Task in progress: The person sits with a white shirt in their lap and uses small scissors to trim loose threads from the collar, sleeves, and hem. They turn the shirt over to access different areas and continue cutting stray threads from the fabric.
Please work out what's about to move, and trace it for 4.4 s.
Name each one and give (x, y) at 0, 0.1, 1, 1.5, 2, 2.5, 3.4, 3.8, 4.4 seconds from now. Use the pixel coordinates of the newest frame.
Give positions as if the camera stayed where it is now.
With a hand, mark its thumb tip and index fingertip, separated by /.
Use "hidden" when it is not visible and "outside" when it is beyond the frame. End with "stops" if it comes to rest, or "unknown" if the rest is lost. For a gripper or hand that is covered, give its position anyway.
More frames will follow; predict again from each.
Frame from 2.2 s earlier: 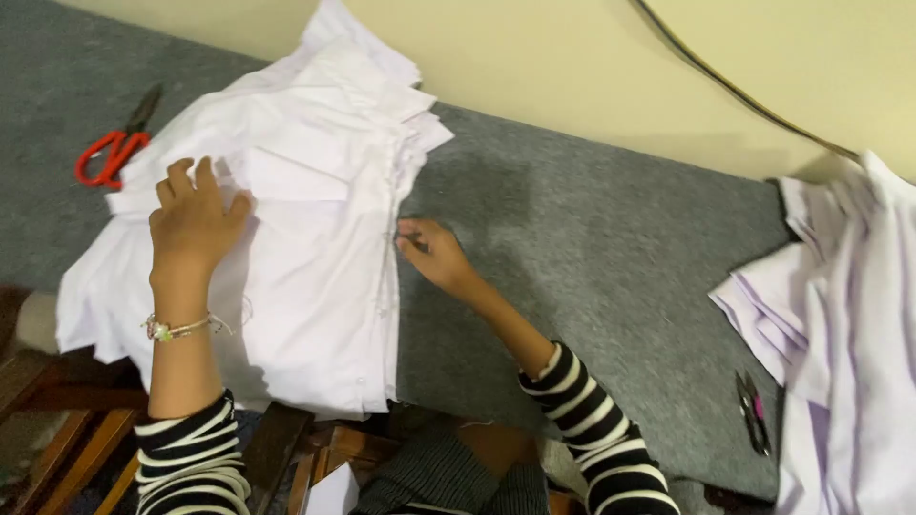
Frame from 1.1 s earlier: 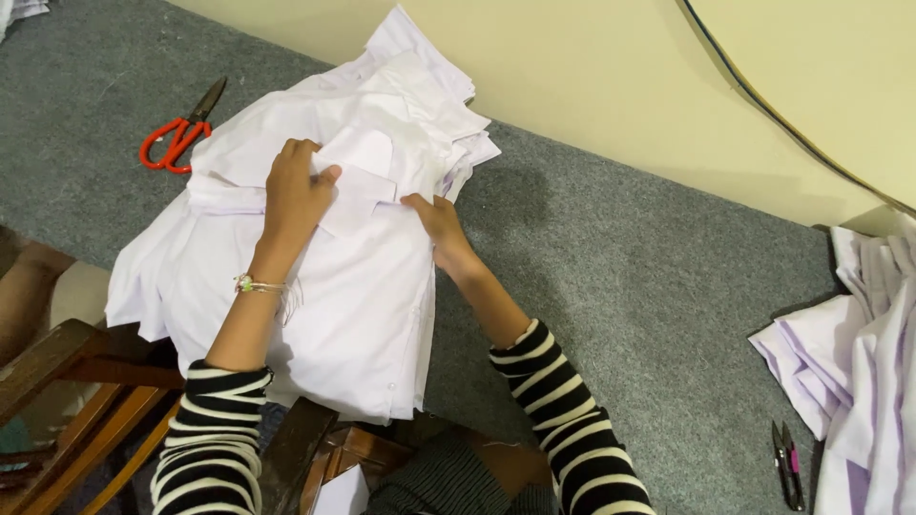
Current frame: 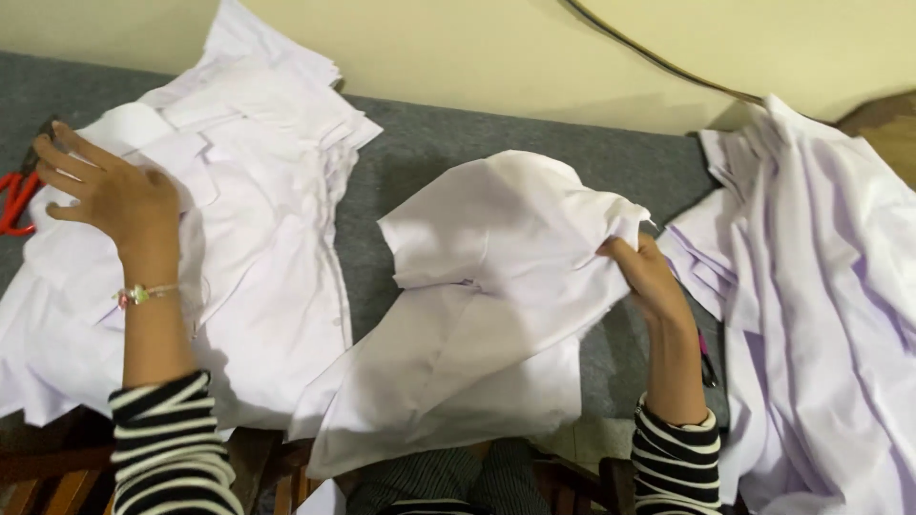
white collared shirt: (479, 308) (482, 310) (510, 305) (500, 292) (483, 305) (511, 310) (515, 309) (507, 305) (514, 324)
left hand: (145, 175)/(54, 132) (208, 166)/(131, 126) (524, 187)/(530, 191) (431, 148)/(428, 145) (423, 259)/(394, 268) (478, 315)/(490, 302) (467, 315)/(453, 332) (521, 294)/(511, 286) (332, 332)/(323, 348)
right hand: (600, 249)/(594, 252) (602, 258)/(587, 255) (672, 194)/(664, 178) (573, 199)/(582, 176) (604, 285)/(608, 316) (579, 288)/(569, 288) (593, 291)/(585, 301) (553, 265)/(555, 273) (655, 296)/(659, 296)

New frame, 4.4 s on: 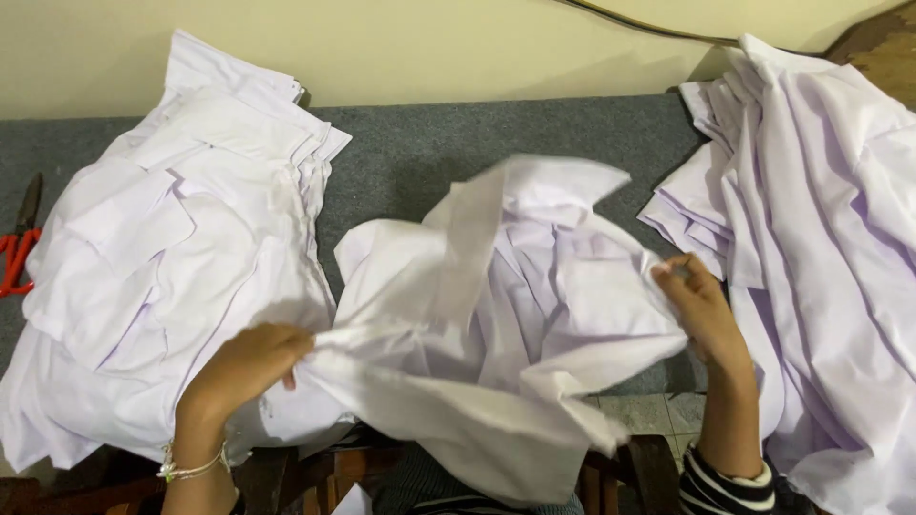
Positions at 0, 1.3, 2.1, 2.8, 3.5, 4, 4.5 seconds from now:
white collared shirt: (501, 315) (501, 291) (497, 322) (496, 333) (492, 339) (498, 290) (496, 308)
left hand: (318, 343)/(316, 358) (350, 184)/(347, 210) (483, 402)/(482, 355) (441, 369)/(441, 374) (396, 242)/(371, 265) (372, 145)/(365, 154) (386, 175)/(383, 160)
right hand: (647, 269)/(652, 269) (696, 234)/(670, 228) (505, 357)/(511, 330) (525, 390)/(528, 393) (589, 224)/(603, 243) (615, 135)/(622, 153) (603, 177)/(608, 173)

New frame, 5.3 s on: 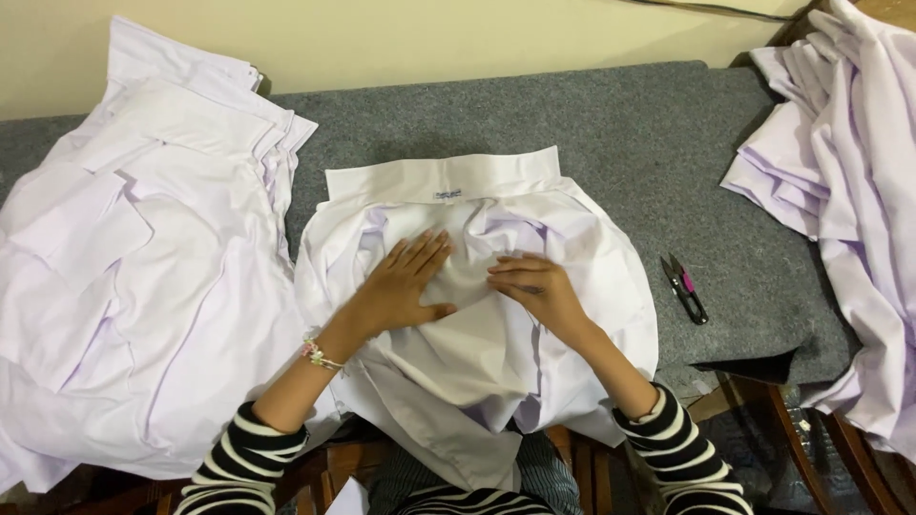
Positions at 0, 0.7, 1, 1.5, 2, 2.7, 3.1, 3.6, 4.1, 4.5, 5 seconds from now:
black and pink thread snips: (683, 288) (685, 280) (695, 271) (536, 283) (528, 265) (670, 229) (587, 299) (590, 340) (559, 323) (565, 320) (610, 280)
left hand: (455, 313)/(448, 249) (494, 289)/(501, 264) (511, 287)/(513, 272) (478, 245)/(471, 246) (462, 261)/(460, 260) (593, 216)/(644, 195) (544, 289)/(530, 280) (468, 312)/(458, 312) (536, 315)/(551, 275) (532, 344)/(549, 268) (485, 283)/(492, 282)
right hand: (494, 285)/(487, 281) (670, 280)/(697, 275) (681, 270)/(701, 271) (512, 288)/(511, 274) (503, 269)/(503, 262) (647, 231)/(660, 208) (579, 300)/(569, 279) (588, 342)/(574, 318) (559, 324)/(548, 301) (555, 321)/(552, 309) (575, 275)/(578, 276)

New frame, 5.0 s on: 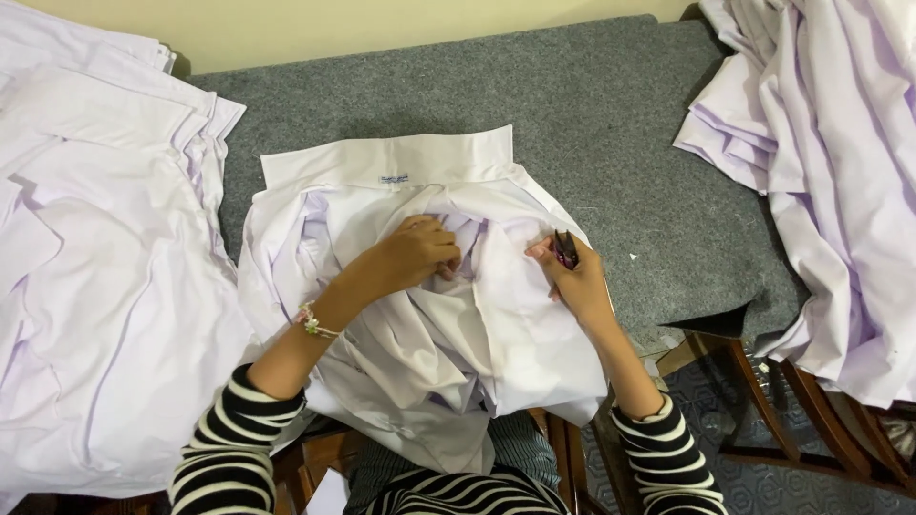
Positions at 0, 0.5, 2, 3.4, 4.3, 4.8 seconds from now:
black and pink thread snips: (565, 250) (592, 246) (538, 265) (679, 228) (571, 252) (580, 249)
left hand: (444, 263)/(452, 261) (468, 269)/(458, 250) (524, 247)/(514, 250) (631, 244)/(642, 230) (504, 246)/(498, 245) (498, 266)/(505, 237)
right hand: (532, 248)/(535, 249) (557, 237)/(560, 242) (544, 276)/(538, 257) (666, 217)/(666, 204) (555, 259)/(553, 233) (565, 252)/(573, 245)

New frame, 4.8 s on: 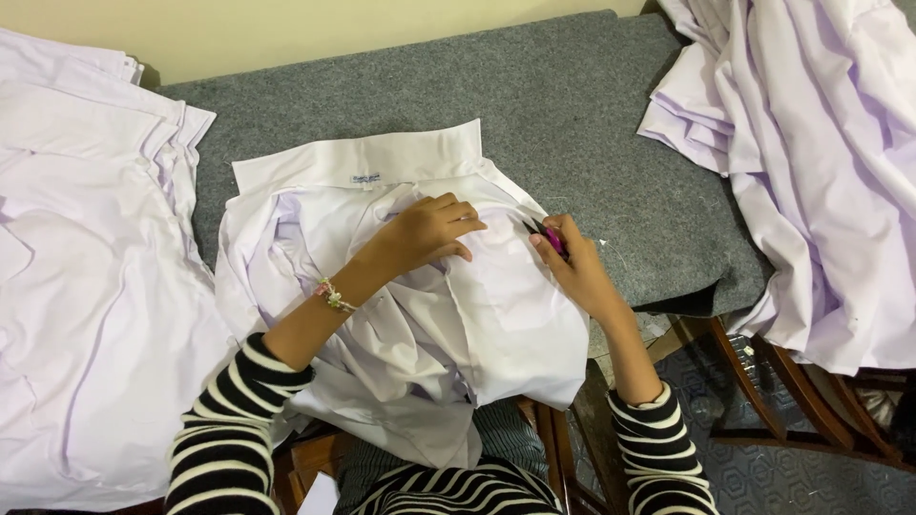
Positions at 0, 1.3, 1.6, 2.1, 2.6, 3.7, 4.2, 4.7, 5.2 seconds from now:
black and pink thread snips: (550, 237) (590, 216) (568, 214) (593, 229) (549, 243) (563, 248) (563, 262) stops
left hand: (472, 258)/(476, 229) (512, 205)/(526, 187) (482, 324)/(490, 284) (458, 347)/(478, 333) (497, 271)/(512, 225) (528, 251)/(526, 239) (531, 243)/(521, 240) (530, 235)/(525, 233) (532, 226)/(522, 229)
right hand: (535, 241)/(542, 234) (567, 215)/(569, 213) (544, 225)/(555, 230) (566, 240)/(584, 239) (529, 251)/(546, 257) (559, 258)/(561, 246) (554, 275)/(563, 258) (550, 272)/(558, 263) (550, 267)/(558, 257)

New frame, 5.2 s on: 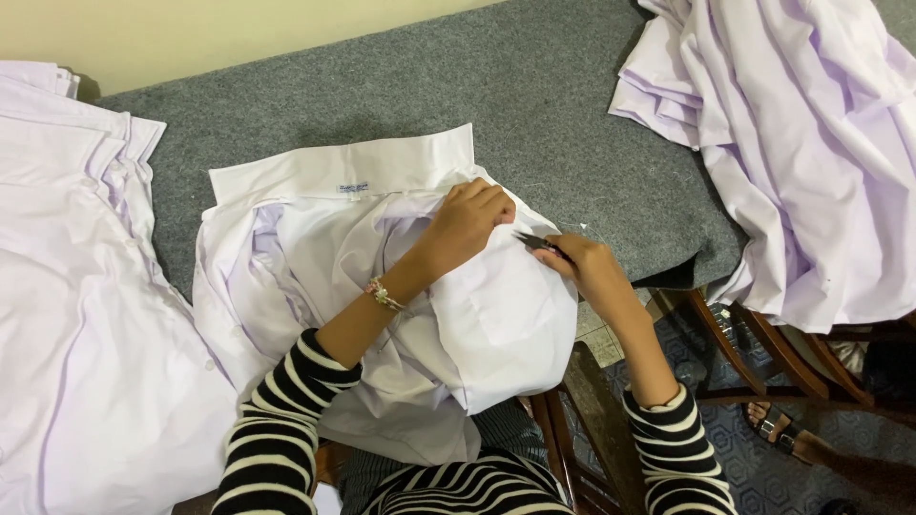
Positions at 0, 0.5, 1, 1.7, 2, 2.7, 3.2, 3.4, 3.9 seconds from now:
black and pink thread snips: (541, 245) (519, 228) (518, 229) (519, 229) (595, 210) (601, 210) (562, 222) (557, 222) (555, 226)
left hand: (512, 215)/(502, 219) (494, 202)/(493, 205) (481, 204)/(485, 211) (484, 203)/(485, 210) (522, 197)/(513, 196) (530, 190)/(527, 186) (491, 230)/(487, 227) (490, 232)/(487, 226) (489, 221)/(492, 211)
right hand: (534, 256)/(541, 245) (511, 237)/(520, 226) (510, 236)/(517, 227) (512, 235)/(518, 227) (570, 210)/(580, 203) (579, 209)/(586, 199) (543, 226)/(550, 214) (538, 229)/(544, 216) (537, 233)/(543, 222)

